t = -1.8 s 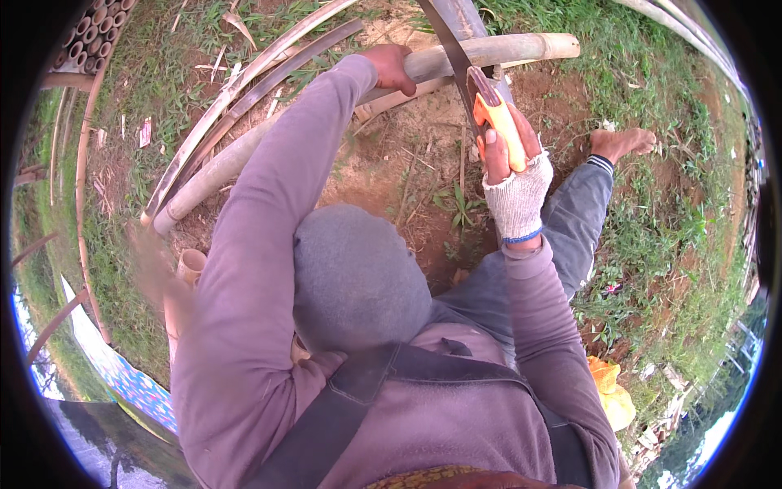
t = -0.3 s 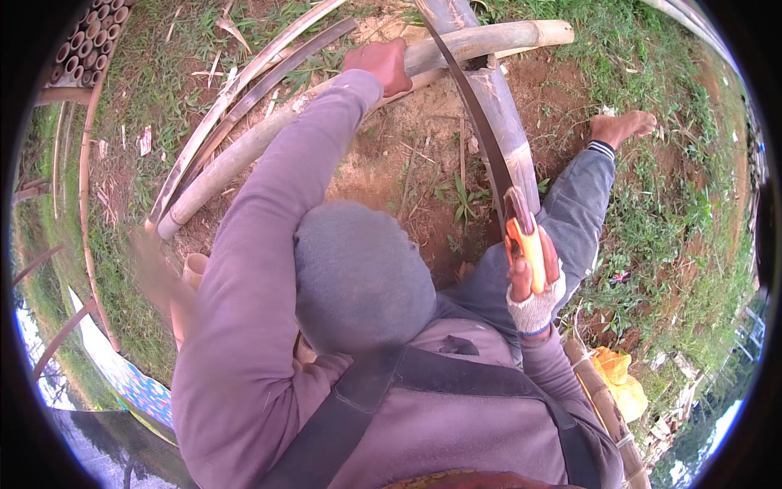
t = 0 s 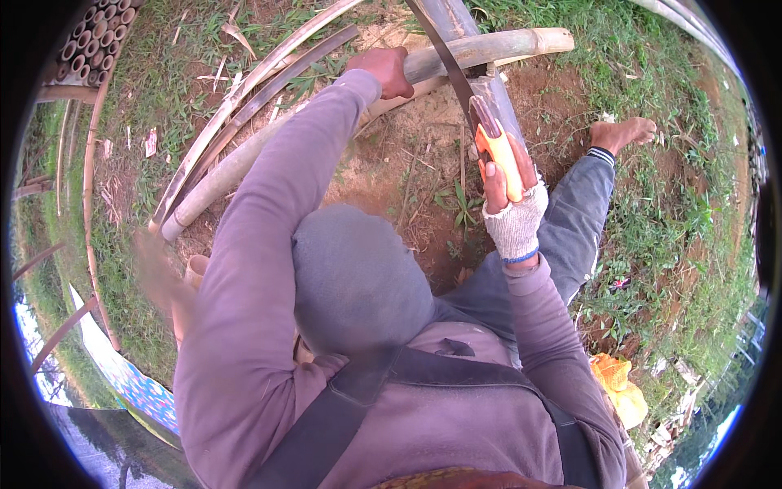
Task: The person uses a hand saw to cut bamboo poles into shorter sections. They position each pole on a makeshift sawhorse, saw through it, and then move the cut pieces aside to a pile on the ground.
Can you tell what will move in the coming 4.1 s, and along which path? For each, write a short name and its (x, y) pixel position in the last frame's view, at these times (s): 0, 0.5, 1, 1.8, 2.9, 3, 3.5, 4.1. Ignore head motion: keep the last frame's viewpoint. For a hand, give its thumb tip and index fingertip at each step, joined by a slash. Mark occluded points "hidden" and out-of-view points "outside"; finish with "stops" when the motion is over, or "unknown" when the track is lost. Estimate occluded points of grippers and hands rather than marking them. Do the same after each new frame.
hand saw with orange handle: (472, 100) (471, 90) (465, 79) (479, 129) (459, 79) (486, 147) (486, 151) (479, 141)
right hand: (491, 162)/(508, 134) (492, 147)/(506, 117) (476, 132)/(492, 106) (500, 204)/(519, 176) (479, 132)/(495, 104) (516, 234)/(534, 197) (511, 238)/(531, 207) (501, 223)/(518, 189)

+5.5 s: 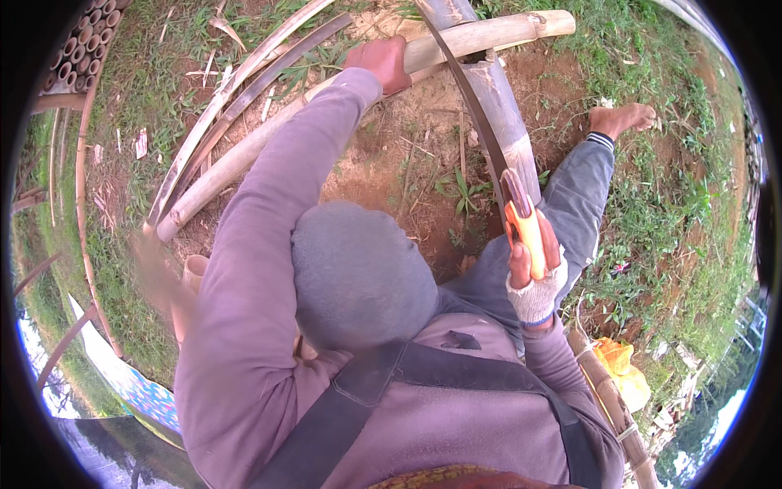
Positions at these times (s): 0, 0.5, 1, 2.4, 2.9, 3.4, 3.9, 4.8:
hand saw with orange handle: (495, 153) (480, 110) (483, 110) (639, 228) (634, 209) (610, 147) (566, 109) (544, 49)
long bamboo pole: (332, 86) (346, 93) (352, 94) (365, 88) (373, 71) (383, 73) (408, 53) (411, 55)
left hand: (401, 78)/(397, 48) (407, 92)/(397, 63) (415, 99)/(404, 64) (389, 114)/(383, 67) (401, 78)/(404, 40) (388, 100)/(384, 62) (415, 74)/(405, 48) (419, 70)/(406, 48)
right hand: (518, 241)/(534, 212) (500, 178)/(520, 146) (500, 178)/(521, 147) (626, 243)/(643, 240) (623, 258)/(633, 246) (613, 214)/(621, 199) (574, 174)/(593, 155) (555, 87)/(564, 74)

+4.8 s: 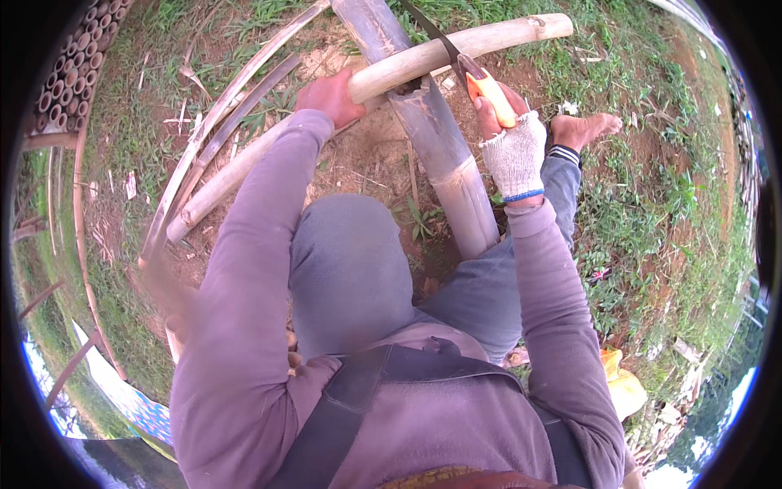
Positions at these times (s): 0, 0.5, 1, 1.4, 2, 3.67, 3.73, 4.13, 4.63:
hand saw with orange handle: (464, 67) (470, 86) (500, 92) (545, 107) (554, 132) stops
long bamboo pole: (352, 89) (343, 91) (320, 102) (320, 102) (328, 93) (440, 167) (481, 185) (537, 293) (539, 337)
short bamboo section: hidden hidden (509, 82) (509, 82) (532, 127) hidden hidden hidden hidden
left hand: (360, 104)/(347, 82) (348, 109)/(338, 82) (349, 108)/(335, 83) (351, 108)/(340, 81) (346, 107)/(337, 79) (375, 149)/(428, 119) (412, 158)/(476, 140) (532, 284)/(577, 299) (406, 149)/(441, 118)
right hand: (482, 105)/(493, 88) (484, 128)/(494, 106) (499, 142)/(515, 126) (499, 137)/(526, 126) (507, 131)/(505, 123) (500, 236)/(520, 214) (504, 247)/(521, 227) (500, 367)/(527, 356) (505, 371)/(525, 372)

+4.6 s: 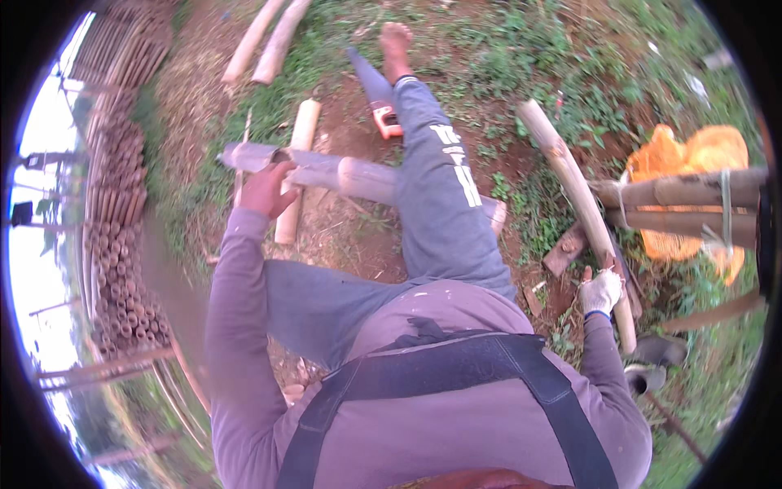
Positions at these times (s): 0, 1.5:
left hand: (296, 193)/(294, 164) (281, 233)/(269, 209)
right hand: (591, 271)/(611, 253) (362, 149)/(351, 123)

